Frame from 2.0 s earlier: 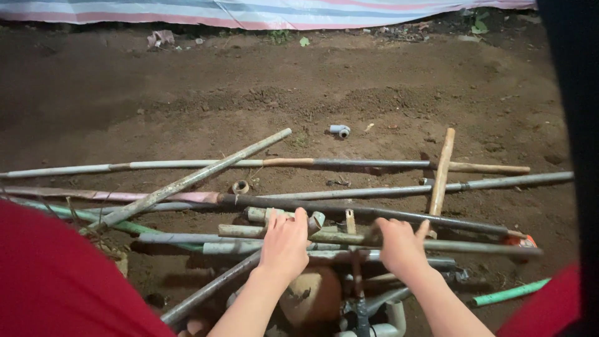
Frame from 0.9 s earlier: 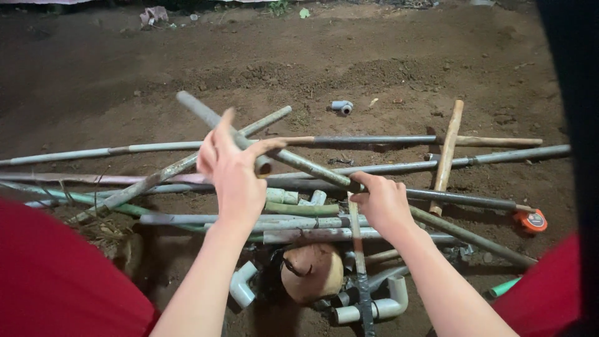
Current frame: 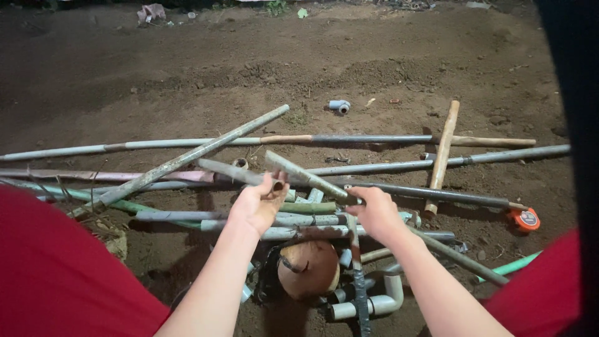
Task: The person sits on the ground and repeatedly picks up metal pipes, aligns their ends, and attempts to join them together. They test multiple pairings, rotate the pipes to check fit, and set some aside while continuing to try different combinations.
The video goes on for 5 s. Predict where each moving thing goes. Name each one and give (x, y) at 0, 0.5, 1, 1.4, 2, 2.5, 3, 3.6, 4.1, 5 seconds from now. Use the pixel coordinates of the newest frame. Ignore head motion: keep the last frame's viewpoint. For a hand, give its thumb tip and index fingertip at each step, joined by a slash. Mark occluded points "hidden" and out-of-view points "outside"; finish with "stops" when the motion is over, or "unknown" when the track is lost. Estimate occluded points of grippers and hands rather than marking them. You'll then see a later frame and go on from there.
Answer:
long thin olive-grey pipe: (384, 213) (386, 210) (380, 225) (378, 227) (384, 225) (387, 224) (396, 221) (410, 220) (382, 215) (355, 225)
short wide grey pipe: (239, 174) (187, 122) (166, 164) (166, 167) (174, 147) (173, 139) (178, 144) (193, 171) (136, 152) (202, 128)
left hand: (267, 169)/(273, 171) (263, 155)/(245, 153) (241, 161)/(223, 169) (244, 162)/(225, 172) (257, 165)/(234, 171) (264, 165)/(246, 160) (261, 164)/(252, 166) (270, 175)/(255, 187) (225, 166)/(209, 181) (318, 201)/(317, 216)
right hand: (347, 213)/(345, 194) (353, 209)/(350, 190) (342, 225)/(343, 206) (343, 230)/(342, 211) (344, 229)/(341, 209) (347, 224)/(344, 205) (352, 215)/(346, 197) (347, 218)/(342, 201) (372, 231)/(373, 205) (342, 224)/(339, 220)

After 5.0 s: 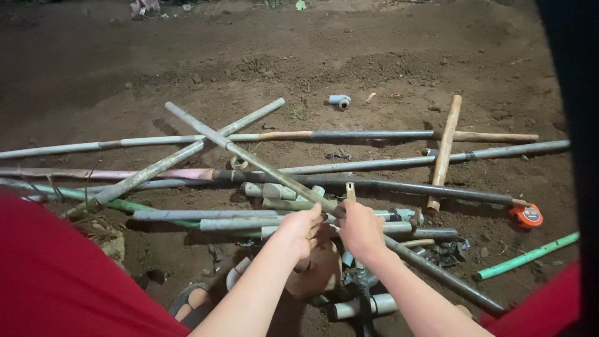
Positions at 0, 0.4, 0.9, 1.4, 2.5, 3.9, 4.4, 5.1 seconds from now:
long thin olive-grey pipe: (356, 222) (299, 170) (281, 200) (296, 190) (320, 186) (283, 174) (292, 182) (292, 182)
short wide grey pipe: (198, 124) (159, 27) (230, 90) (229, 85) (275, 50) (260, 69) (271, 72) (271, 72)
mottled grey pipe with green end: (176, 157) (176, 157) (176, 157) (176, 157) (184, 155) (162, 95) (230, 130) (210, 183)
left hand: (318, 197)/(317, 213) (289, 181)/(303, 196) (280, 200)/(286, 213) (282, 181)/(287, 200) (112, 197)/(83, 191) (175, 90)/(183, 98) (243, 155)/(256, 160) (219, 181)/(226, 187)
right hand: (343, 221)/(339, 217) (300, 185)/(308, 173) (307, 212)/(324, 217) (320, 231)/(315, 239) (332, 223)/(327, 230) (272, 197)/(287, 184) (278, 231)/(284, 234) (271, 237)/(284, 231)

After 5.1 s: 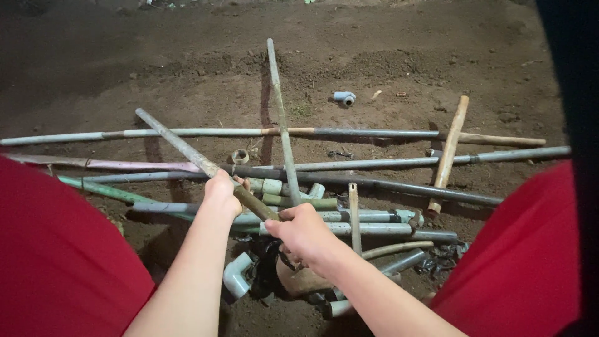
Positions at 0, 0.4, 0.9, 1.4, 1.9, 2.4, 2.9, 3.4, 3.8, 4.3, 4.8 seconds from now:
long thin olive-grey pipe: (291, 173) (291, 173) (291, 173) (291, 173) (291, 173) (291, 173) (291, 173) (291, 173) (291, 173) (285, 175) (309, 163)
short wide grey pipe: (273, 63) (273, 63) (273, 63) (273, 63) (273, 63) (273, 63) (273, 63) (273, 63) (273, 63) (266, 62) (280, 45)
mottled grey pipe with green end: (211, 170) (214, 172) (201, 179) (211, 182) (213, 181) (215, 180) (195, 155) (232, 157) (226, 138) (212, 142) (237, 154)
left hand: (220, 171)/(227, 177) (226, 164)/(231, 167) (212, 172)/(207, 180) (216, 174)/(211, 177) (217, 170)/(211, 173) (219, 173)/(215, 175) (194, 135)/(210, 148) (240, 175)/(261, 186) (237, 140)/(253, 151) (232, 153)/(245, 160) (267, 199)/(277, 193)
right hand: (269, 225)/(282, 221) (280, 223)/(269, 242) (280, 244)/(278, 253) (278, 242)/(286, 257) (278, 240)/(271, 252) (277, 251)/(270, 255) (271, 239)/(261, 242) (287, 179)/(285, 204) (314, 228)/(315, 232) (288, 232)/(286, 240) (303, 196)/(305, 213)

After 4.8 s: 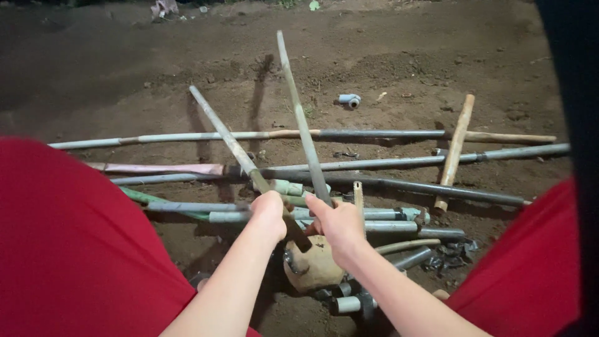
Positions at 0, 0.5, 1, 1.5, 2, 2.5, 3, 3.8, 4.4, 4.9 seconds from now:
long thin olive-grey pipe: (314, 167) (309, 140) (282, 175) (336, 192) (338, 185) (350, 200) (390, 201) (402, 205) (429, 232) (428, 227)
short wide grey pipe: (284, 53) (263, 15) (108, 79) (163, 147) (176, 137) (123, 166) (157, 196) (142, 178) (215, 171) (221, 163)
mottled grey pipe with green end: (243, 159) (276, 157) stops
left hand: (274, 203)/(284, 197) (286, 136)/(291, 147) (297, 174)/(288, 175) (283, 187)/(272, 198) (299, 195)/(296, 199) (252, 169)/(261, 186) (303, 176)/(305, 203) (208, 170)/(220, 174) (288, 174)/(290, 185) (273, 164)/(274, 173)
right hand: (308, 199)/(311, 215) (312, 209)/(324, 221) (374, 228)/(381, 212) (439, 216)/(453, 187) (381, 211)/(392, 195) (414, 190)/(417, 221) (342, 210)/(347, 193) (391, 217)/(385, 198) (366, 216)/(359, 207) (363, 208)/(357, 202)

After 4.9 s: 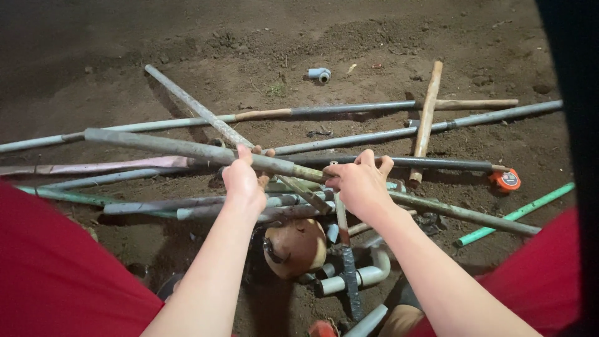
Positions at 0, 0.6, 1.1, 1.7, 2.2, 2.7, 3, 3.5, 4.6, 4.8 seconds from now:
long thin olive-grey pipe: (398, 197) (429, 201) (426, 211) (438, 212) stops
short wide grey pipe: (183, 149) (184, 167) (275, 129) (367, 190) (366, 171) (358, 170) (346, 169) (340, 175) (367, 199) (375, 204)
mottled grey pipe with green end: (233, 137) (233, 137) (233, 137) (233, 137) (233, 137) (225, 138) (210, 126) (189, 105) (178, 118) (183, 115)
left hand: (238, 146)/(241, 155) (221, 143)/(236, 149) (310, 159)/(294, 169) (308, 201)/(305, 187) (288, 184)/(290, 188) (303, 195)/(308, 193) (266, 169)/(275, 169) (226, 126)/(243, 128) (230, 145)/(241, 149) (240, 141)/(250, 145)
right hand: (335, 184)/(328, 179) (389, 183)/(393, 164) (340, 175)/(342, 158) (329, 206)/(329, 176) (352, 182)/(357, 166) (342, 182)/(347, 165) (326, 182)/(331, 160) (316, 183)/(315, 160) (315, 194)/(308, 163) (321, 199)/(317, 169)

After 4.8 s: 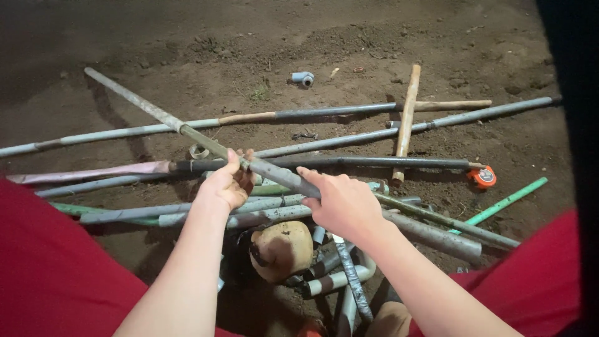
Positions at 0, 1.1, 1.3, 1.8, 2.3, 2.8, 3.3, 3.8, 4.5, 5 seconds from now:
short wide grey pipe: (360, 206) (374, 223) (374, 217) (372, 213) (372, 212) (363, 215) (359, 215) (372, 213) (393, 206) (381, 206)
mottled grey pipe with green end: (168, 120) (185, 124) (186, 122) (182, 123) (186, 123) (175, 124) (170, 120) (176, 125) (179, 128) (163, 140)
left hand: (227, 146)/(238, 149) (252, 152)/(260, 151) (254, 152)/(263, 151) (250, 158)/(252, 161) (252, 157)/(253, 161) (239, 159)/(233, 164) (225, 156)/(231, 156) (234, 159)/(238, 158) (243, 149)/(253, 152) (232, 155)/(244, 156)
right hand: (308, 202)/(304, 173) (317, 205)/(315, 182) (318, 203)/(315, 179) (316, 205)/(314, 178) (315, 203)/(313, 175) (308, 206)/(305, 180) (307, 203)/(303, 180) (320, 208)/(314, 183) (341, 205)/(331, 179) (329, 205)/(323, 183)

